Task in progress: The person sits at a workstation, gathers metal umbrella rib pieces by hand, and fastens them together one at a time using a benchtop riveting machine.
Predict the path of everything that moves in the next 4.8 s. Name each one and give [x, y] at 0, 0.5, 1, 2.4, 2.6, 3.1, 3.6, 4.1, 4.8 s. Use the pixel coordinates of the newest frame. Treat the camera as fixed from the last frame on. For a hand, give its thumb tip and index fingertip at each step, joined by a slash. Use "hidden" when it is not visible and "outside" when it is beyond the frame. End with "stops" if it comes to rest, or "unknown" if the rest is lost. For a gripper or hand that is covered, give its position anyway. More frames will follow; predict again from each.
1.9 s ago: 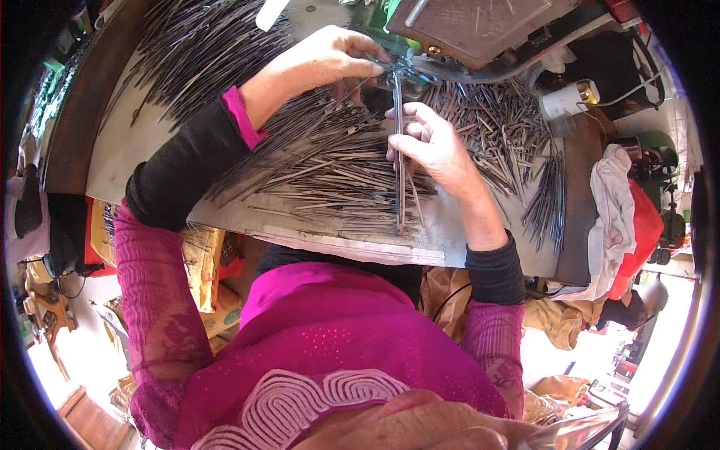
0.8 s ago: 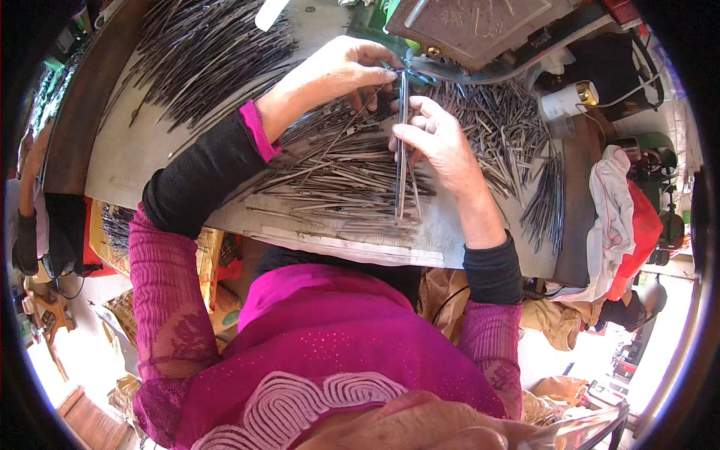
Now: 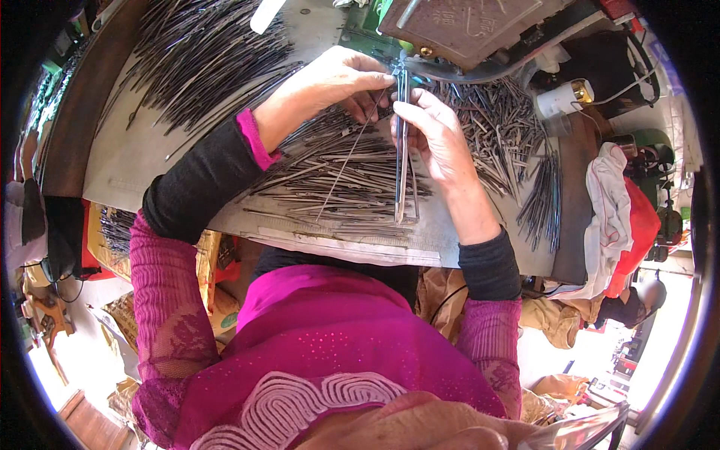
folded metal umbrella rib assembly: [402, 146] [389, 144] [387, 147] hidden hidden hidden hidden hidden hidden
short metal rib strut: hidden hidden hidden [440, 122] [410, 116] [393, 111] [405, 101] [406, 103] [456, 93]
medium metal rib link: hidden hidden hidden [360, 100] [355, 99] [354, 95] [358, 93] [360, 88] [413, 116]
left hand: [394, 80]/[389, 93] [393, 74]/[386, 92] [400, 79]/[387, 94] [392, 91]/[381, 88] [383, 87]/[376, 98] [376, 86]/[376, 92] [389, 76]/[383, 93] [392, 74]/[387, 92] [362, 88]/[354, 80]
right hand: [401, 106]/[391, 101] [396, 99]/[387, 98] [395, 101]/[383, 98] [445, 123]/[435, 117] [425, 119]/[414, 114] [402, 134]/[395, 126] [411, 116]/[405, 110] [416, 115]/[410, 108] [451, 98]/[437, 92]

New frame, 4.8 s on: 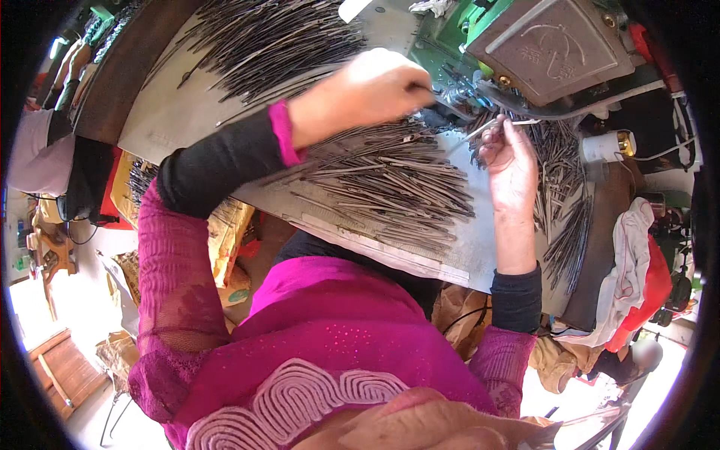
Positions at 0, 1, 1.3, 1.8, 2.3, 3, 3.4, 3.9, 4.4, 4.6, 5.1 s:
short metal rib strut: [515, 123] [468, 114] [468, 112] [469, 110] [467, 111] [470, 121] [468, 121] [460, 125] [465, 124] [468, 123] [476, 100]
medium metal rib link: [470, 136] [478, 172] [484, 174] [486, 174] [482, 173] [485, 185] [483, 185] [469, 183] hidden hidden hidden
long metal channel rib: [422, 92] [401, 82] [407, 84] [410, 86] [410, 88] [446, 157] [425, 156] [427, 160] [421, 149] [418, 138] [505, 119]
left hand: [429, 98]/[422, 88] [424, 95]/[417, 81] [430, 97]/[424, 82] [429, 95]/[425, 78] [430, 95]/[426, 80] [444, 88]/[439, 94] [446, 89]/[441, 94] [453, 94]/[444, 108] [448, 137]/[436, 141] [443, 135]/[434, 140] [443, 80]/[429, 92]
right hand: [510, 126]/[497, 118] [468, 123]/[457, 115] [471, 124]/[459, 117] [475, 122]/[459, 116] [472, 122]/[457, 119] [477, 138]/[462, 130] [471, 137]/[459, 130] [457, 149]/[441, 143] [457, 146]/[451, 139] [481, 135]/[464, 124] [509, 116]/[495, 107]

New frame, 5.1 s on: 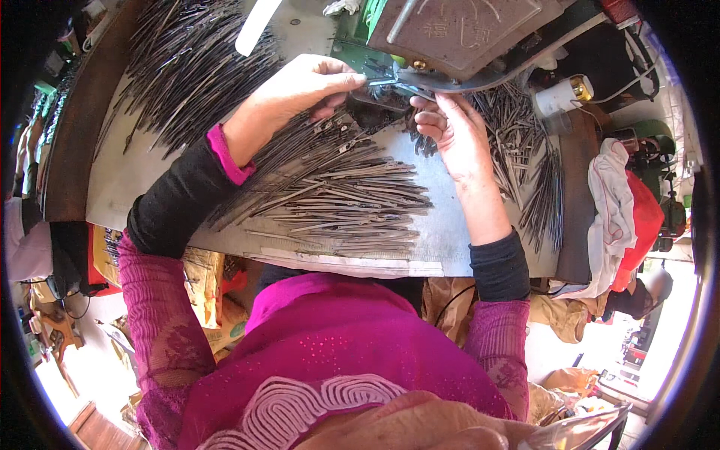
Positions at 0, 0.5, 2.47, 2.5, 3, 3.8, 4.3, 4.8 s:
short metal rib strut: [405, 89] [402, 90] [395, 117] [396, 117] [401, 116] [395, 116] [497, 138] hidden
long metal channel rib: [441, 99] [436, 97] [397, 164] [396, 164] [402, 162] [393, 163] [506, 180] hidden
thin wire umbrella rib: hidden hidden [318, 147] [325, 150] [350, 171] [339, 175] [506, 185] hidden
left hand: [365, 79]/[355, 94] [365, 83]/[356, 98] [385, 87]/[382, 87] [383, 86]/[378, 89] [388, 91]/[385, 101] [388, 90]/[377, 109] [380, 149]/[363, 137] [372, 157]/[372, 144]
right hand: [444, 95]/[428, 90] [450, 94]/[433, 84] [395, 137]/[389, 128] [395, 138]/[388, 129] [401, 118]/[393, 115] [397, 113]/[388, 112] [497, 154]/[489, 143] [469, 144]/[468, 137]

